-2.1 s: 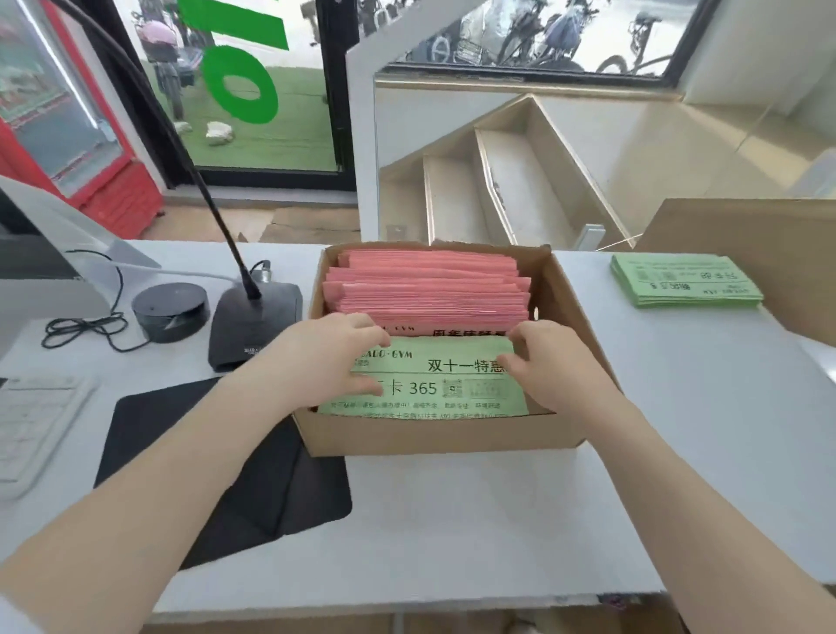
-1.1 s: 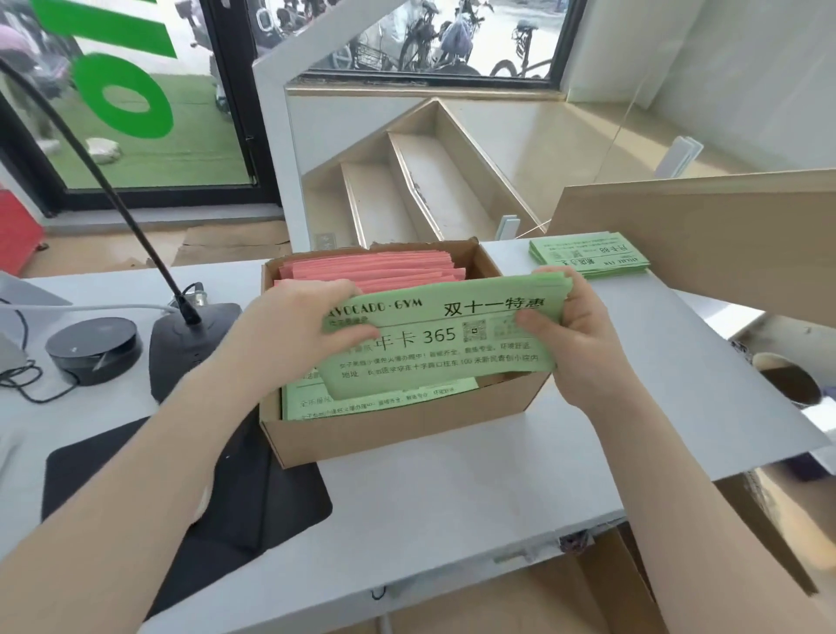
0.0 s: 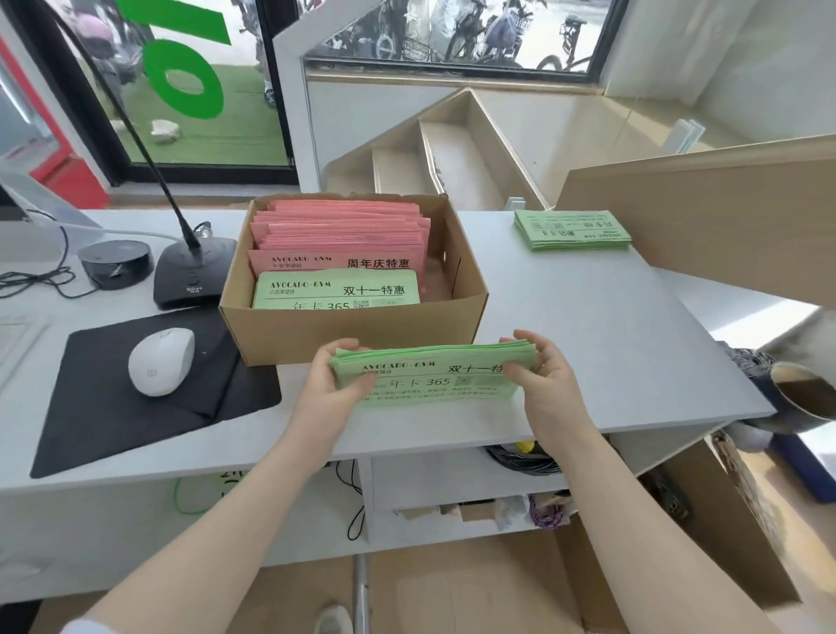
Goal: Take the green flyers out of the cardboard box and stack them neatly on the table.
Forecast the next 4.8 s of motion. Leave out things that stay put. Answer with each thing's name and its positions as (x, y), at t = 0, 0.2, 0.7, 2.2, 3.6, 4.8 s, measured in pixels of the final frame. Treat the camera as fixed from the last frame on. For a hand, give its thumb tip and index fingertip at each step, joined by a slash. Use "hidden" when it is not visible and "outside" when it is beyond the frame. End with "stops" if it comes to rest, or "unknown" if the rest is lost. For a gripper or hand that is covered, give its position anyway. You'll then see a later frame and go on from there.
bunch of green 365 flyers: (435, 374) (426, 370) (426, 368) (617, 294) (594, 263) (594, 262)
bunch of green 365 flyers: (337, 293) (337, 293) (337, 293) (337, 293) (337, 293) (351, 315)
left hand: (375, 374)/(365, 345) (357, 338)/(372, 340) (369, 368)/(364, 339) (589, 302)/(578, 290) (571, 285)/(544, 255) (326, 311)/(335, 262)
right hand: (504, 365)/(510, 332) (502, 335)/(502, 333) (488, 362)/(493, 337) (644, 277)/(640, 271) (633, 282)/(646, 259) (404, 288)/(422, 300)

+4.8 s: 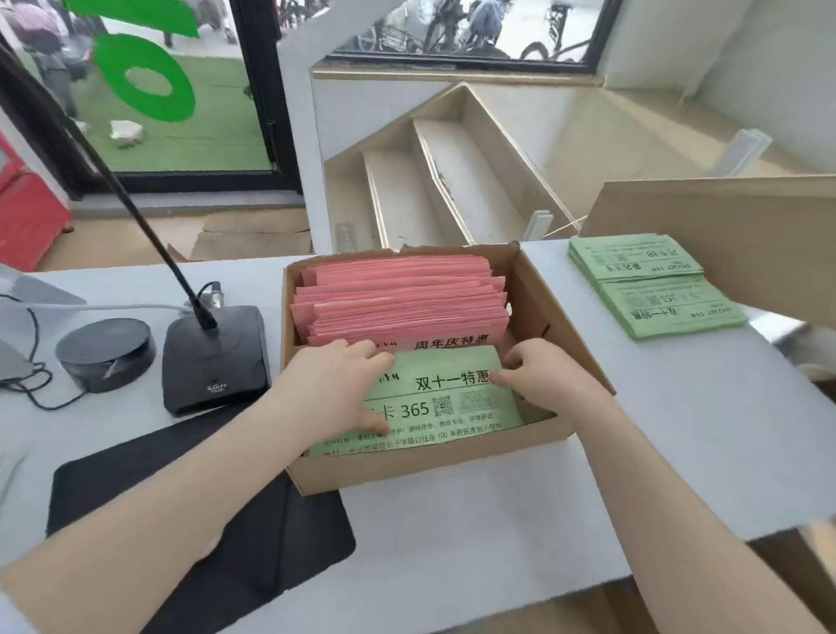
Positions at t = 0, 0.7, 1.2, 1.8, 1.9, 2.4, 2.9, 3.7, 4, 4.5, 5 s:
bunch of green 365 flyers: (415, 403) (448, 360) (520, 468) (494, 536) (494, 530) (547, 541) (681, 464) (685, 315) (661, 309) (651, 309) (666, 304)
left hand: (401, 420)/(400, 347) (400, 359)/(378, 335) (433, 509)/(423, 492) (417, 580)/(426, 552) (413, 576)/(423, 540) (528, 556)/(553, 514) (672, 456)/(686, 435) (663, 295)/(646, 285) (635, 275)/(623, 269) (633, 304)/(606, 287) (652, 300)/(635, 278)
right hand: (488, 374)/(508, 385) (531, 343)/(531, 327) (653, 468)/(673, 454) (593, 541)/(611, 536) (592, 541)/(613, 543) (578, 567)/(549, 510) (784, 429)/(791, 414) (758, 315)/(760, 290) (734, 305)/(728, 290) (725, 308)/(713, 291) (724, 305)/(720, 282)

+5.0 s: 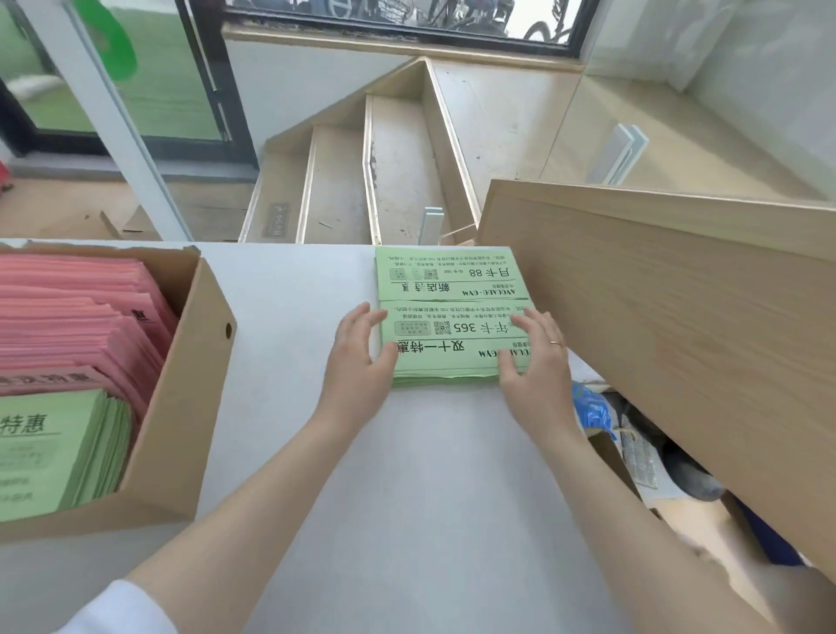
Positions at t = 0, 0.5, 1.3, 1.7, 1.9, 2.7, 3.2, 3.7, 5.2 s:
bunch of green 88 flyers: (39, 451) (39, 451) (39, 451) (4, 452) outside outside outside outside (449, 273)
left hand: (389, 338)/(384, 306) (2, 399)/(28, 370) outside outside outside outside outside outside (382, 266)/(377, 255)
right hand: (503, 351)/(509, 320) (119, 392)/(84, 391) (33, 438)/(70, 433) outside outside outside outside outside (520, 276)/(521, 269)

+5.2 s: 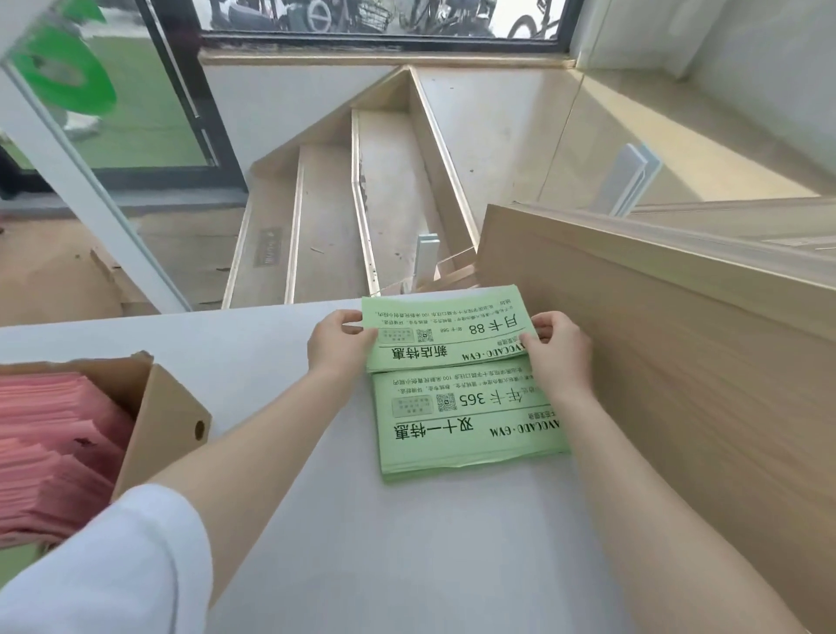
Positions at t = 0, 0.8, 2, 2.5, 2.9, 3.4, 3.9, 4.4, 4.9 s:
bunch of green 88 flyers: (16, 562) (16, 562) (40, 575) outside outside outside outside outside outside
left hand: (372, 331)/(366, 317) (355, 328)/(376, 288) outside outside unknown
right hand: (529, 331)/(529, 321) (425, 348)/(404, 345) outside outside unknown

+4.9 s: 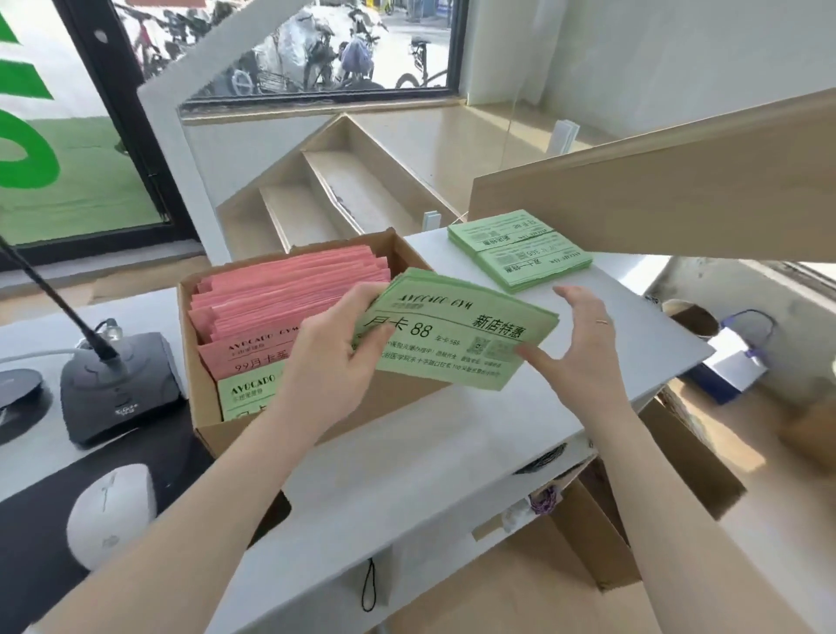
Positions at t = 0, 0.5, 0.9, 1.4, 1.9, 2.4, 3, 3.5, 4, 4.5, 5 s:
bunch of green 88 flyers: (453, 331) (573, 299) (577, 258) (547, 251) (535, 262) (535, 257) stops
bunch of green 88 flyers: (255, 390) (255, 390) (255, 390) (255, 390) (255, 390) (255, 390) (255, 390) (255, 390) (255, 390) (333, 401) (361, 297)
left hand: (392, 320)/(409, 294) (543, 263)/(558, 247) (556, 289)/(549, 288) (501, 238)/(498, 240) (507, 263)/(489, 251) (526, 278)/(484, 254) (533, 238)/(526, 224) (338, 333)/(333, 307) (278, 330)/(341, 310) (301, 318)/(338, 307) (283, 294)/(273, 284)
right hand: (517, 340)/(549, 286) (571, 254)/(573, 235) (600, 222)/(606, 212) (582, 241)/(583, 226) (576, 247)/(568, 237) (570, 247)/(568, 232) (524, 243)/(520, 234) (405, 281)/(399, 283) (384, 351)/(396, 356) (364, 345)/(362, 328) (408, 273)/(400, 253)

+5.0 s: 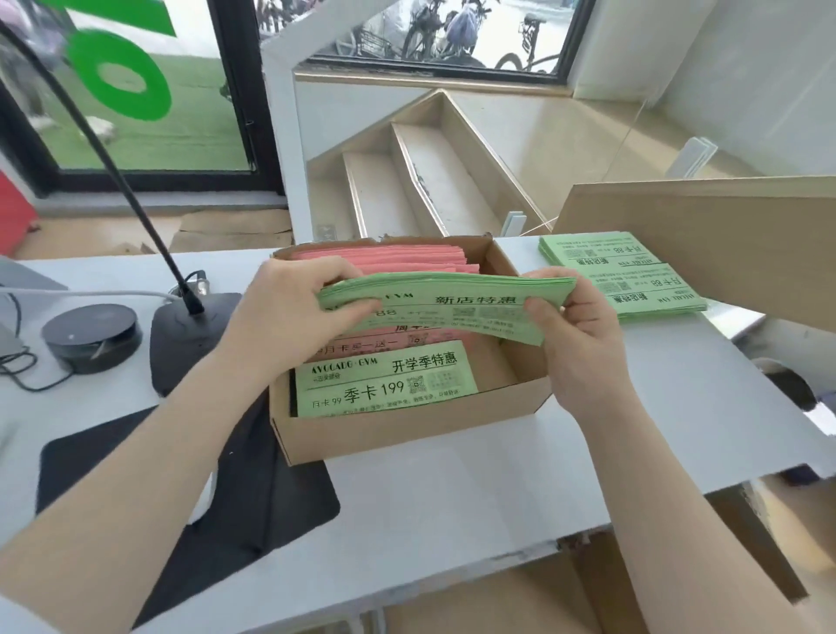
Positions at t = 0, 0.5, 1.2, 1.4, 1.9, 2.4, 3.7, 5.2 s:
bunch of green 88 flyers: (447, 305) (474, 501) (466, 505) (463, 503) (546, 458) (707, 398) (617, 238) (667, 238)
left hand: (383, 299)/(374, 286) (399, 513)/(400, 490) (371, 511)/(382, 482) (366, 512)/(377, 479) (498, 406)/(523, 377) (697, 326)/(709, 301) (579, 241)/(562, 239) (422, 312)/(433, 293)
right hand: (519, 303)/(524, 286) (551, 465)/(555, 441) (554, 477)/(559, 465) (545, 477)/(550, 465) (603, 442)/(600, 409) (726, 338)/(729, 327) (646, 246)/(643, 244) (509, 282)/(494, 284)

